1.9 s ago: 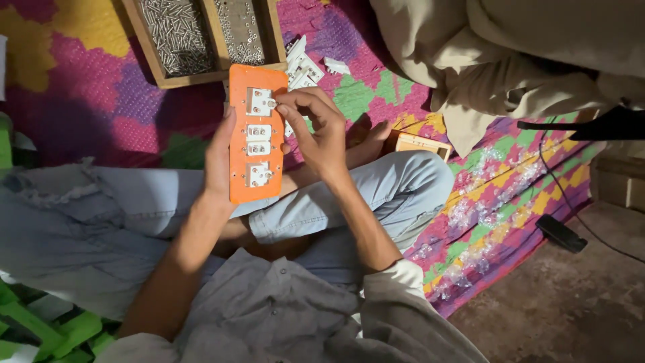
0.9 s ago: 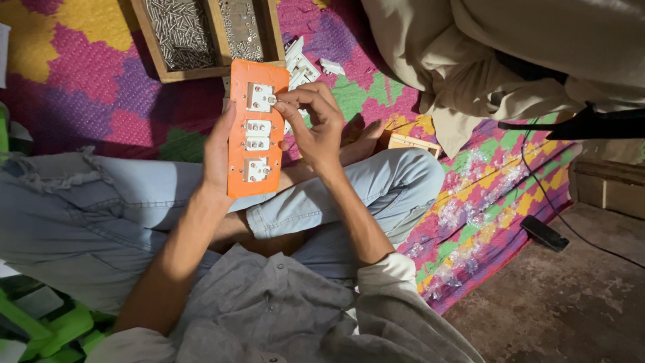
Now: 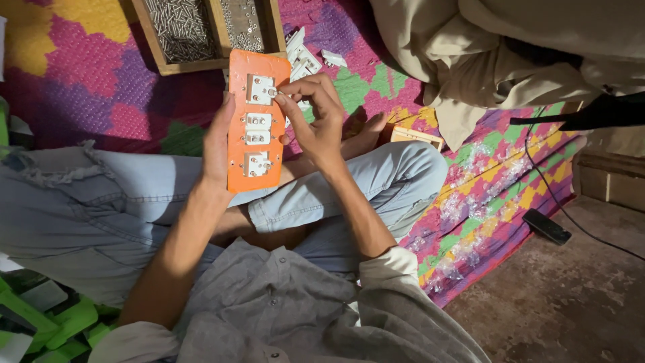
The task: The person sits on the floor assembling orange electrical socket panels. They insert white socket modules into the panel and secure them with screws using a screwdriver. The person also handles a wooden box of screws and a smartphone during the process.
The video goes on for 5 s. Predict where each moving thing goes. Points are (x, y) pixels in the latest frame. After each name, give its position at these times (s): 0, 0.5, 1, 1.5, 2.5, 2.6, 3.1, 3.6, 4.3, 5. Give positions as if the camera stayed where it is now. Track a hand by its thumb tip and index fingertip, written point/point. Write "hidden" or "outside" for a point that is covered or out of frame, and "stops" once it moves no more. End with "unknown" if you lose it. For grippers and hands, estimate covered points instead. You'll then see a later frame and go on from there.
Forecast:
orange socket panel: (257, 121) (245, 117) (245, 116) (247, 117) (265, 107) (268, 105) (283, 116) (273, 106) (255, 121) (202, 97)
left hand: (225, 98)/(269, 96) (206, 89)/(258, 84) (205, 93)/(260, 90) (205, 93)/(259, 87) (265, 119)/(262, 88) (273, 125)/(264, 92) (295, 145)/(275, 100) (278, 126)/(265, 88) (230, 97)/(266, 97) (158, 82)/(207, 56)
right hand: (279, 99)/(283, 90) (269, 107)/(269, 89) (270, 113)/(274, 94) (272, 116)/(277, 93) (284, 101)/(283, 91) (286, 100)/(282, 92) (298, 96)/(281, 96) (286, 98)/(280, 92) (280, 95)/(280, 83) (306, 121)/(305, 116)

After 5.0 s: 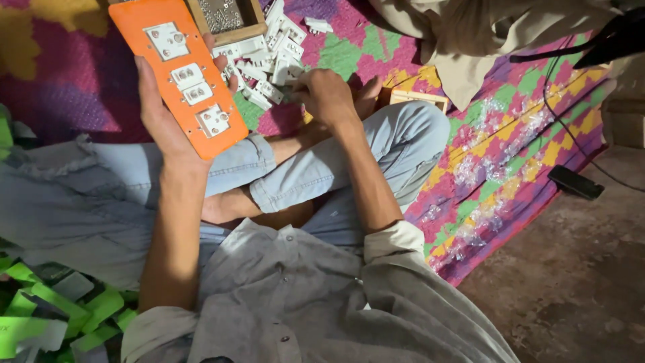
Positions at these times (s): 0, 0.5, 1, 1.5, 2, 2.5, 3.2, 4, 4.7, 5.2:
orange socket panel: (181, 77) (150, 77) (163, 77) (203, 85) (216, 91) (238, 100) stops
small metal fastener: hidden hidden hidden hidden (293, 45) (266, 67) (256, 68) stops
left hand: (134, 65)/(181, 34) (87, 67)/(125, 26) (97, 65)/(151, 28) (157, 63)/(208, 42) (178, 68)/(224, 59) (212, 78)/(246, 75) (204, 77)/(246, 71) (204, 75)/(252, 68) (207, 77)/(256, 74) (202, 77)/(254, 75)
right hand: (298, 95)/(297, 90) (266, 121)/(263, 114) (252, 117)/(244, 110) (263, 74)/(261, 68) (302, 54)/(298, 38) (278, 69)/(273, 58) (264, 75)/(259, 62) (265, 74)/(263, 63) (262, 78)/(266, 65) (261, 81)/(262, 67)

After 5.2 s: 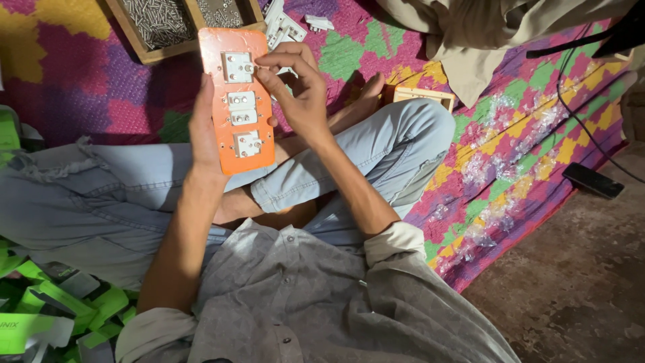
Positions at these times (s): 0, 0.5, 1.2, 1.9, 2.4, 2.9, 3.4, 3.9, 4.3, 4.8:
orange socket panel: (239, 102) (239, 101) (238, 102) (244, 101) (247, 105) (245, 106) (241, 106) (246, 106) (220, 90) (255, 95)
left hand: (199, 75)/(252, 72) (201, 75)/(251, 70) (205, 80)/(254, 74) (212, 79)/(255, 76) (216, 81)/(258, 81) (213, 82)/(259, 80) (209, 83)/(255, 83) (216, 81)/(260, 84) (177, 66)/(230, 61) (226, 75)/(247, 64)
right hand: (259, 77)/(260, 64) (264, 73)/(260, 61) (260, 76)/(263, 65) (264, 74)/(268, 62) (265, 77)/(270, 67) (266, 78)/(270, 66) (260, 82)/(263, 63) (275, 71)/(273, 63) outside (272, 63)/(262, 54)

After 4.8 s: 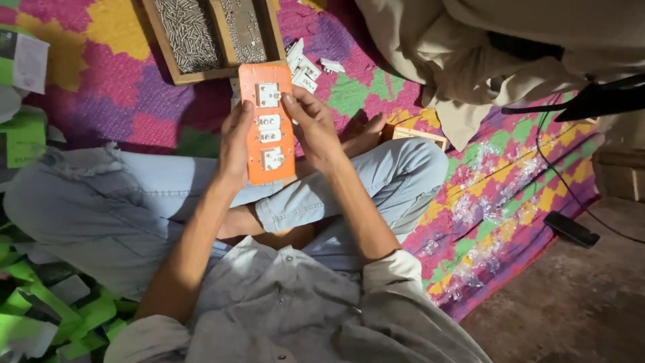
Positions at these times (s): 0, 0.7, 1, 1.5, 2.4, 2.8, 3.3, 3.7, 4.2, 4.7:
orange socket panel: (268, 123) (266, 127) (249, 114) (256, 112) (238, 127) (210, 117) (220, 122) (216, 118) (239, 126) (246, 132)
left hand: (246, 103)/(265, 96) (249, 106)/(264, 98) (224, 97)/(253, 91) (219, 104)/(260, 84) (230, 94)/(226, 82) (195, 86)/(189, 79) (209, 91)/(204, 86) (205, 85)/(200, 79) (233, 94)/(226, 85) (246, 105)/(239, 90)
right hand: (287, 97)/(278, 88) (284, 101)/(276, 96) (282, 99)/(276, 94) (283, 105)/(283, 102) (247, 87)/(249, 66) outside outside outside (274, 103)/(268, 96) (266, 110)/(265, 101)

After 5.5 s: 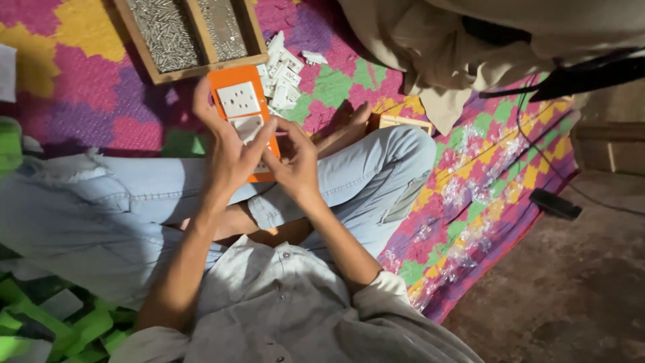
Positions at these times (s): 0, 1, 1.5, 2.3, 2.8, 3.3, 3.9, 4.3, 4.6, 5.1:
orange socket panel: (247, 123) (173, 94) (142, 91) (155, 89) (177, 89) (225, 94) (233, 86) (232, 87) (235, 91) (242, 97)
left hand: (267, 122)/(211, 82) (143, 87)/(148, 66) (89, 96)/(121, 63) (110, 87)/(143, 57) (141, 81)/(152, 57) (218, 97)/(211, 72) (241, 110)/(231, 83) (242, 110)/(232, 83) (240, 110)/(230, 82) (242, 110)/(237, 83)
right hand: (258, 145)/(268, 116) (250, 75)/(246, 58) unknown

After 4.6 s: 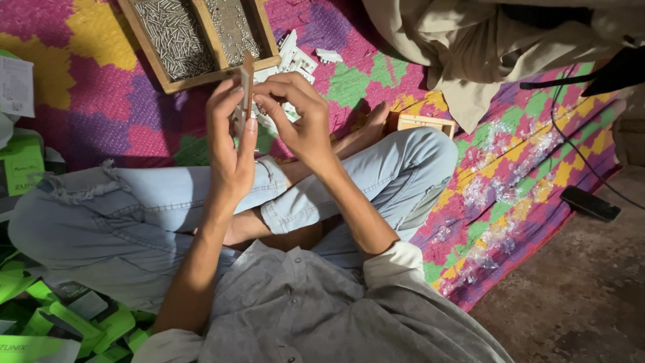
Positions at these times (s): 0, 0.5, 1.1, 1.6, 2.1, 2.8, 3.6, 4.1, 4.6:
orange socket panel: (246, 101) (254, 106) (254, 107) (253, 110) (253, 119) (253, 120) (252, 114) stops
right hand: (262, 101)/(258, 88) (266, 96)/(267, 85) (267, 99)/(270, 86) (264, 98)/(269, 88) (259, 99)/(264, 89) (260, 99)/(262, 87) (263, 99)/(267, 88) (261, 100)/(268, 89) (266, 96)/(275, 89)

